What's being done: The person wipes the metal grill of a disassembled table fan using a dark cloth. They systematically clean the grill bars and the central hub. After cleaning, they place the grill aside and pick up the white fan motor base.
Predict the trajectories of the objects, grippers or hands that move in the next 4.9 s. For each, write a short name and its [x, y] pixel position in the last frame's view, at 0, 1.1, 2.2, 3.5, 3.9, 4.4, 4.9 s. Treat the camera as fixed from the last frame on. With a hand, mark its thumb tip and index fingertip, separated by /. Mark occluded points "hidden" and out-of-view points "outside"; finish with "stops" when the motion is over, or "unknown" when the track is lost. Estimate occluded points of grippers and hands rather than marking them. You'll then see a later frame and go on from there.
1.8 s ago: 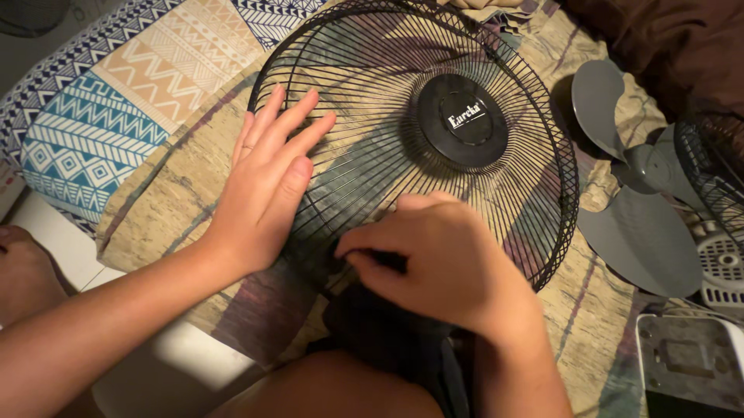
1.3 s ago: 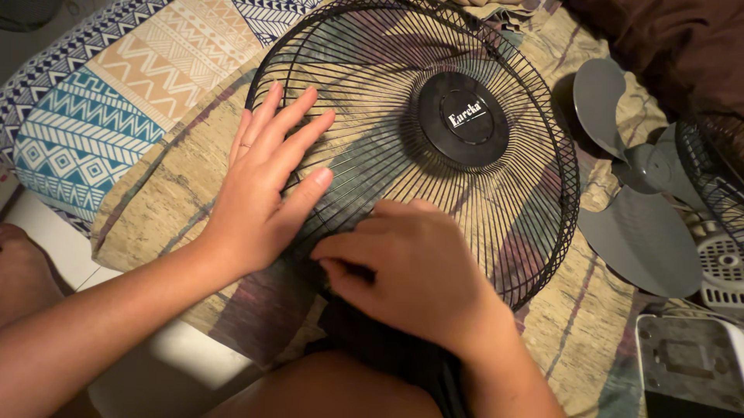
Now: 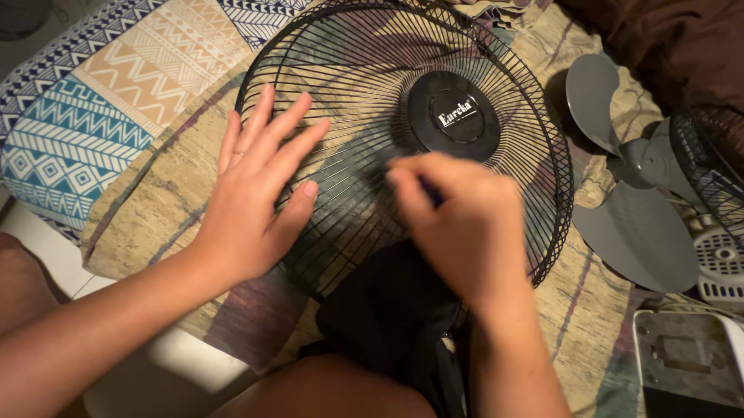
dark cloth: [386, 308] [382, 321] [391, 295] [376, 311] [375, 323] [381, 309] [375, 324]
left hand: [312, 187]/[326, 125] [324, 208]/[345, 147] [307, 189]/[319, 138] [300, 164]/[332, 129] [302, 165]/[333, 128] stops
right hand: [390, 173]/[396, 167] [362, 211]/[368, 194] [421, 160]/[430, 145] [367, 194]/[364, 169] [351, 207]/[348, 189] [377, 183]/[383, 173] [355, 210]/[362, 197]

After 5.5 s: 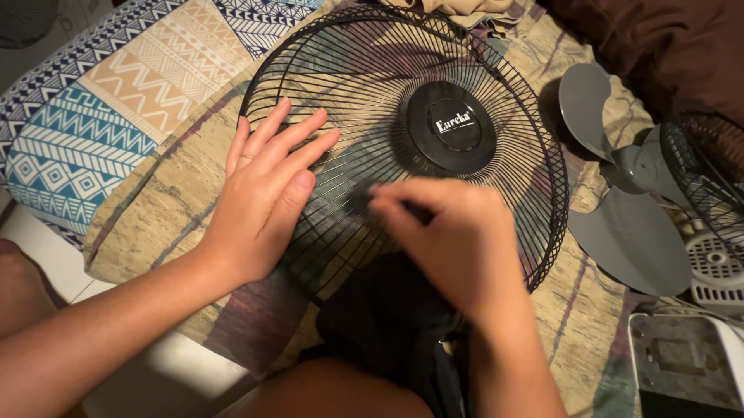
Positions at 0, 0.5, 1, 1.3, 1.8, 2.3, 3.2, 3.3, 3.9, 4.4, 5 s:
dark cloth: [384, 313] [390, 308] [391, 304] [395, 300] [379, 327] [397, 306] [378, 313] [388, 300] [373, 322] [388, 303] [394, 298]
left hand: [309, 172]/[335, 135] [313, 173]/[335, 134] [327, 188]/[335, 135] [333, 207]/[332, 164] [318, 215]/[325, 167] [309, 205]/[319, 150] [299, 166]/[295, 102] [304, 167]/[299, 107] [311, 171]/[305, 112] stops
right hand: [379, 204]/[380, 190] [396, 190]/[400, 175] [410, 176]/[413, 155] [427, 166]/[432, 152] [355, 244]/[351, 226] [426, 171]/[433, 152] [372, 189]/[366, 174] [402, 167]/[399, 149] [361, 201]/[338, 173] [397, 181]/[383, 146] [416, 169]/[409, 154]

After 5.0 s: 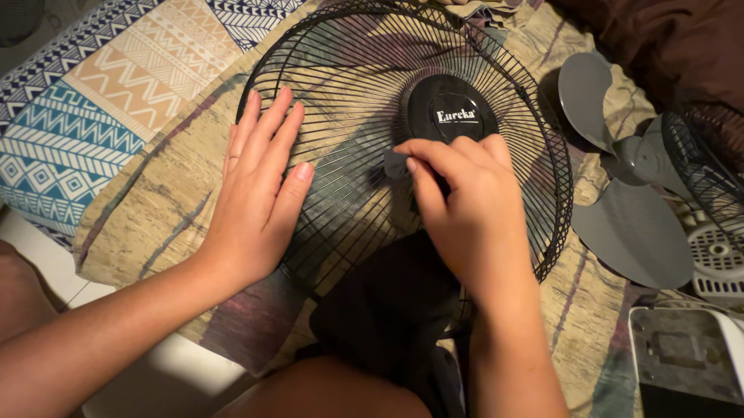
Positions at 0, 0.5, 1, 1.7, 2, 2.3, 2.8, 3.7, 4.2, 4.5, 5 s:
black wire fan grill with Eureka hub: [415, 144] [414, 145] [413, 145] [418, 147] [421, 147] [419, 154] [416, 152] [409, 162] [417, 161] stops
dark cloth: [388, 297] [361, 331] [385, 298] [368, 314] [384, 297] [360, 330] [382, 296] [401, 289] [363, 321] [344, 334] [378, 304]
left hand: [307, 170]/[297, 107] [306, 169]/[298, 107] [307, 169]/[302, 110] [307, 175]/[317, 121] [307, 177]/[326, 120] [305, 180]/[343, 120] [314, 187]/[328, 133] [301, 279]/[330, 146] [292, 154]/[287, 93] [292, 170]/[291, 107] [293, 167]/[298, 112]
right hand: [411, 166]/[403, 151] [333, 222]/[320, 207] [409, 159]/[402, 143] [365, 196]/[365, 183] [420, 166]/[430, 152] [336, 237]/[340, 221] [415, 164]/[421, 146] [468, 163]/[468, 136] [377, 209]/[366, 172] [329, 234]/[307, 204] [408, 166]/[420, 128]

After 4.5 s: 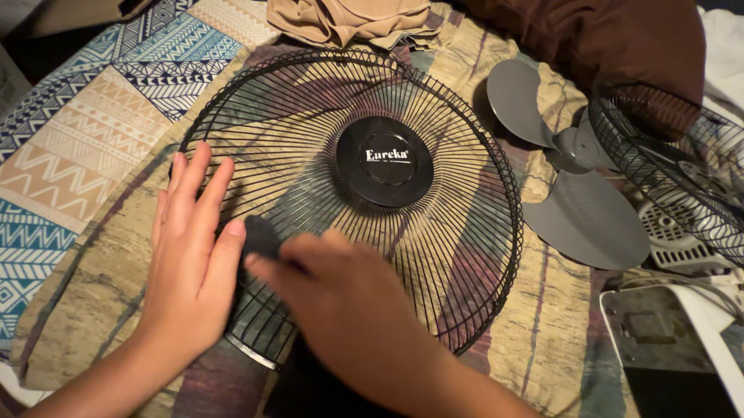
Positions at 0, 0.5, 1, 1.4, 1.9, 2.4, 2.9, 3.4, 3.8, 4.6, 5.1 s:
dark cloth: [312, 385] [343, 346] [333, 370] [341, 359] [317, 390] [344, 345] [367, 329] [367, 321] [364, 299] [361, 300] [376, 296]
left hand: [237, 225]/[226, 164] [238, 223]/[234, 168] [241, 231]/[257, 179] [242, 234]/[260, 185] [240, 228]/[260, 181] [241, 227]/[264, 188] [264, 237]/[268, 189] [284, 230]/[299, 164] [321, 207]/[314, 146] stops
right hand: [281, 286]/[254, 260] [349, 202]/[353, 164] [325, 253]/[317, 227] [353, 227]/[353, 196] [296, 287]/[278, 265] [355, 205]/[357, 190] [417, 172]/[419, 161] [385, 174]/[383, 162] [364, 166]/[356, 149] [350, 154]/[350, 146] [428, 153]/[428, 138]

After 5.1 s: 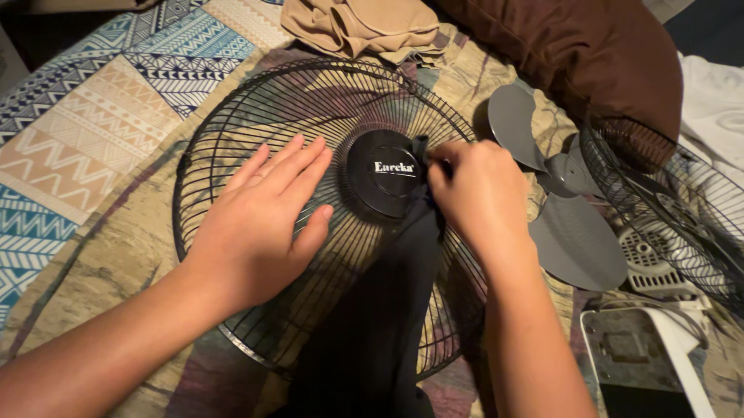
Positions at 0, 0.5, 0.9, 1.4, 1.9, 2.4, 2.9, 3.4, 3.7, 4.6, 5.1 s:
dark cloth: [372, 304] [366, 333] [353, 358] [378, 321] [366, 328] [372, 304] [363, 349] [361, 324] [362, 304] [378, 330] [378, 302]
right hand: [433, 167]/[433, 152] [427, 214]/[434, 213] [353, 227]/[352, 211] [439, 192]/[441, 181] [354, 173]/[349, 163] [425, 151]/[432, 150] [399, 222]/[408, 217] [344, 164]/[346, 162] [373, 136]/[382, 135] [386, 190]/[394, 186] [416, 155]/[424, 154]

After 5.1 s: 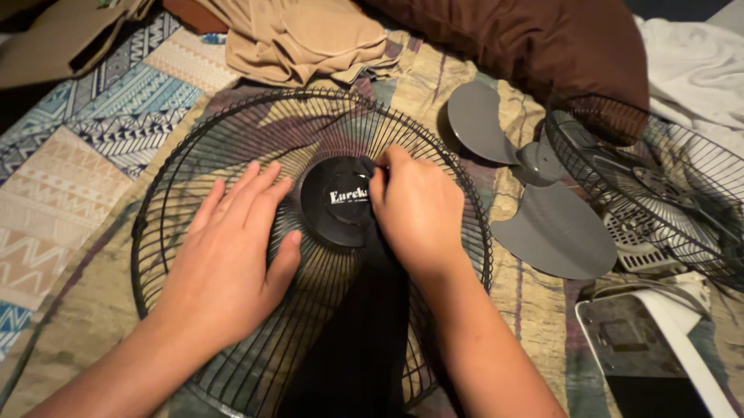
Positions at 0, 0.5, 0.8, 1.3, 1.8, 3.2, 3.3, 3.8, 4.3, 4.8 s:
right hand: [376, 171]/[385, 168] [354, 234]/[347, 219] [395, 178]/[397, 166] [336, 205]/[323, 175] [385, 182]/[381, 156] [343, 215]/[338, 200] [363, 223]/[361, 210] [356, 229]/[346, 213] [359, 197]/[357, 183] [388, 184]/[392, 178]

